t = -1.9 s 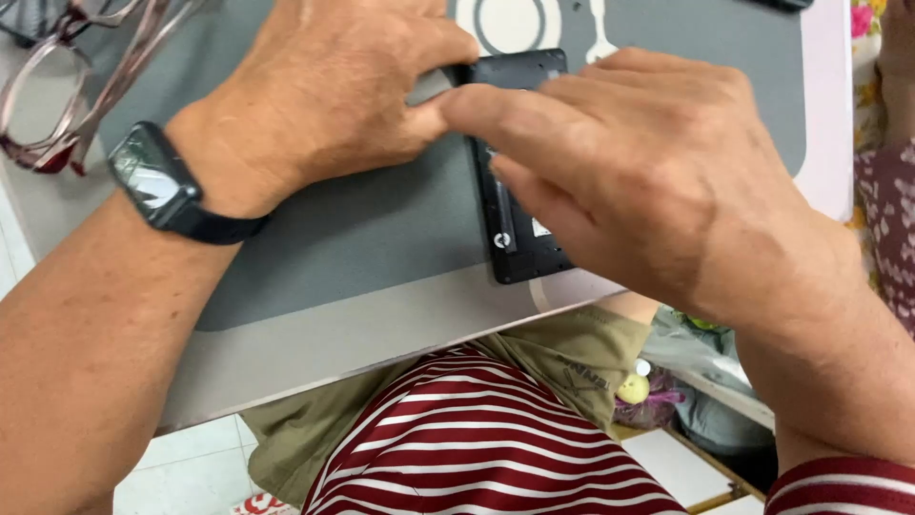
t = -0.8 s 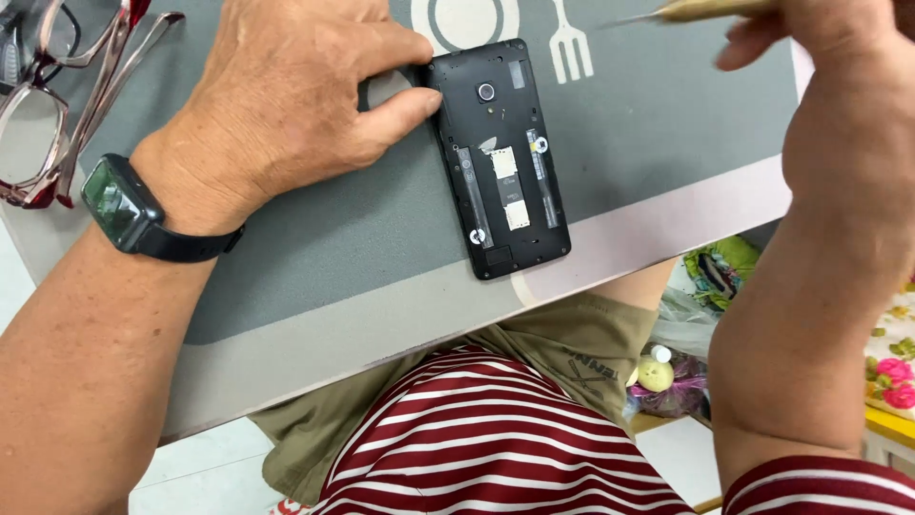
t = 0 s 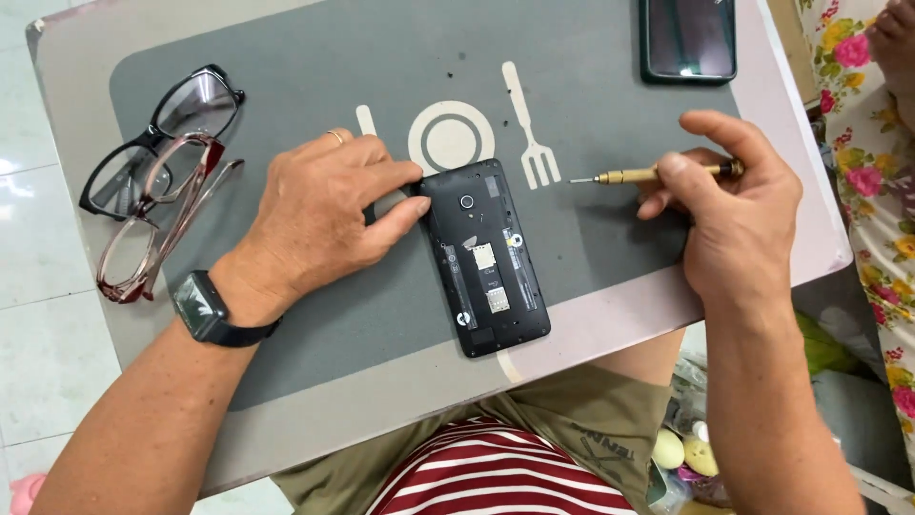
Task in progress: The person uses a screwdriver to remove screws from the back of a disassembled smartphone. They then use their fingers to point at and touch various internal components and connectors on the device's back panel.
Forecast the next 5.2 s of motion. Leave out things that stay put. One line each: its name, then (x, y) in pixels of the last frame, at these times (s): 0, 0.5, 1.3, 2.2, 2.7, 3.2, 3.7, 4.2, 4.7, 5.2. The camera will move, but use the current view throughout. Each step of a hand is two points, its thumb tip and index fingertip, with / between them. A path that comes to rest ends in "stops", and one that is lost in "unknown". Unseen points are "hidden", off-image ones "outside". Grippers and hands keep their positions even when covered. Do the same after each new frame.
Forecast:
brass precision screwdriver: (658, 173) (599, 99) (596, 106) (630, 209) (622, 321) (618, 319) (614, 338) hidden hidden hidden
left hand: (418, 198)/(412, 179) (420, 200)/(413, 180) (418, 199)/(413, 183) (414, 191)/(413, 177) stops
right hand: (664, 160)/(682, 119) (602, 84)/(616, 48) (602, 88)/(616, 59) (639, 205)/(665, 154) (621, 326)/(639, 275) (617, 326)/(639, 277) (596, 345)/(610, 307) (538, 342)/(501, 332) (536, 336)/(482, 346) (522, 339)/(485, 340)

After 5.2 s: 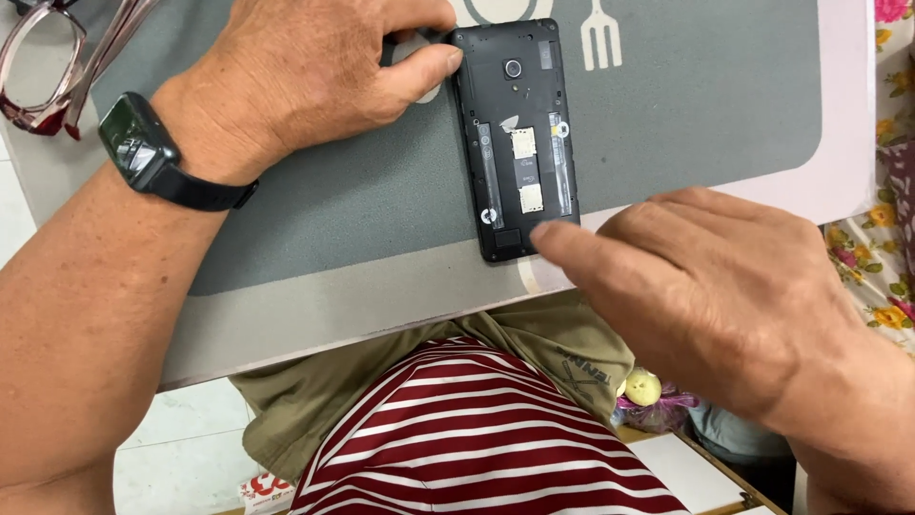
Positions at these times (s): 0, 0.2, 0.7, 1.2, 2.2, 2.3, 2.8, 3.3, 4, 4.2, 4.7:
left hand: (436, 43)/(435, 46) (441, 44)/(429, 49) (441, 45)/(442, 43) (442, 44)/(422, 48) (443, 50)/(429, 38) (447, 52)/(433, 35) (448, 63)/(449, 22) (439, 66)/(417, 33) (434, 63)/(440, 38) (442, 72)/(455, 26) (467, 78)/(468, 30)
right hand: (578, 237)/(546, 227) (579, 288)/(529, 262) (590, 255)/(545, 240) (569, 249)/(564, 217) (591, 254)/(557, 232) (583, 237)/(557, 232) (593, 239)/(565, 234) (569, 249)/(547, 236) (575, 256)/(551, 237) (575, 240)/(575, 223) (610, 299)/(533, 297)

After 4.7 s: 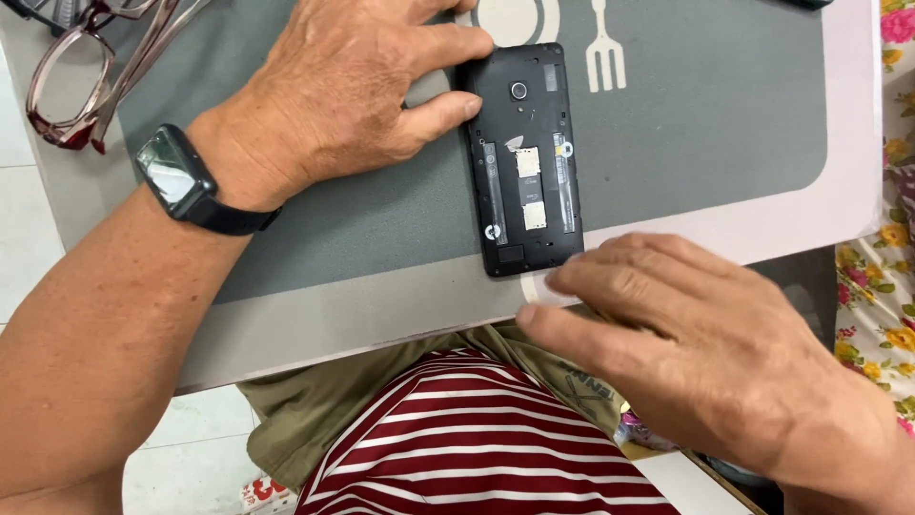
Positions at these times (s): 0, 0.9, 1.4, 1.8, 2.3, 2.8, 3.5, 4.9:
left hand: (473, 99)/(475, 54) (463, 103)/(490, 57) (457, 106)/(489, 60) (460, 95)/(481, 60) (449, 88)/(470, 64) (448, 81)/(468, 63) stops
right hand: (608, 317)/(532, 314) (597, 291)/(560, 262) (587, 293)/(554, 261) (608, 276)/(543, 266) (572, 266)/(550, 269) (598, 285)/(538, 267) (576, 278)/(542, 252) (614, 289)/(561, 256)

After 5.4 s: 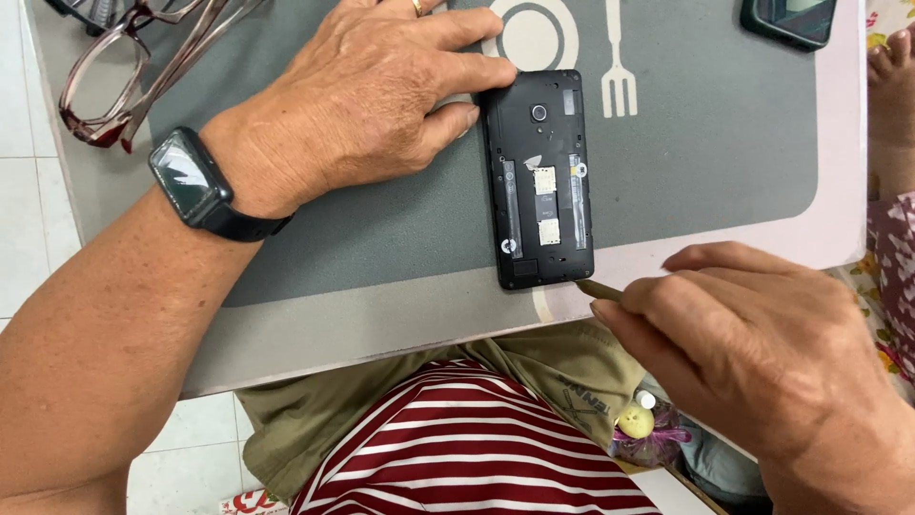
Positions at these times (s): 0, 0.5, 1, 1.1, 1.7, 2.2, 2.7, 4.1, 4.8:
brass precision screwdriver: (606, 293) (590, 291) (577, 290) (575, 290) (591, 292) (607, 295) hidden (606, 294) (634, 302)
right hand: (601, 300)/(657, 329) (638, 293)/(587, 283) (616, 307)/(554, 298) (637, 445)/(543, 318) (597, 290)/(578, 275) (609, 302)/(592, 238) (626, 314)/(590, 280) (601, 297)/(592, 244) (606, 294)/(640, 296)

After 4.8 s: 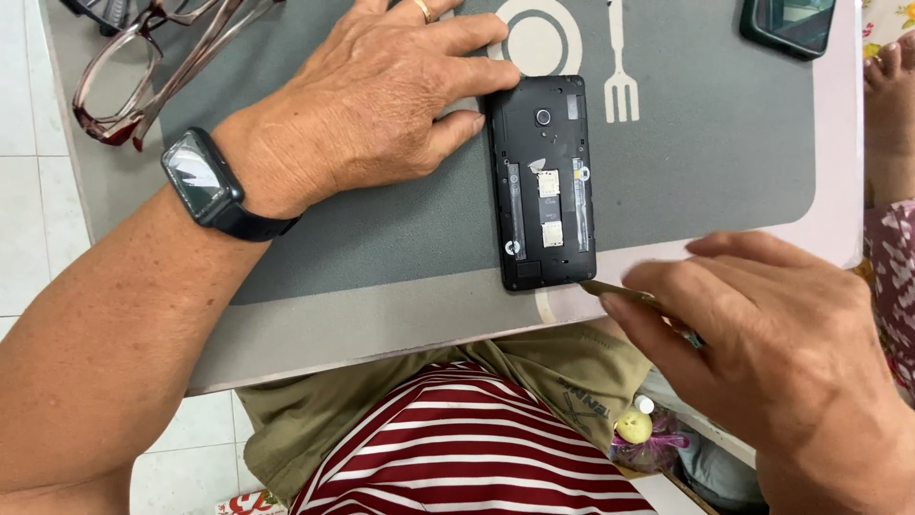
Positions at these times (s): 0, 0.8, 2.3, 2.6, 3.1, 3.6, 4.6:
brass precision screwdriver: (636, 302) (597, 294) (588, 289) (587, 289) hidden hidden (586, 291)
right hand: (609, 294)/(642, 296) (600, 303)/(628, 308) (602, 296)/(595, 254) (609, 294)/(600, 277) (617, 289)/(592, 268) (624, 291)/(596, 280) (608, 293)/(602, 280)

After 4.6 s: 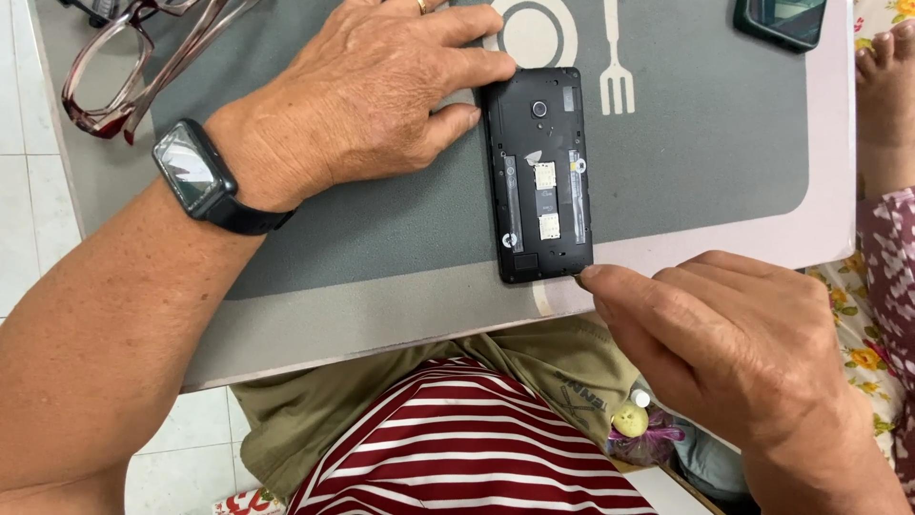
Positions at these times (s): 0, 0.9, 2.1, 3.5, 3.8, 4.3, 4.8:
left hand: (468, 113)/(502, 76) (466, 105)/(502, 71) (466, 105)/(495, 77) (464, 97)/(481, 81) (470, 103)/(490, 77) stops
right hand: (604, 284)/(597, 270) (637, 290)/(591, 262) (614, 281)/(596, 266) (624, 274)/(607, 264) (627, 274)/(606, 264) (617, 286)/(606, 275) (656, 281)/(602, 265)

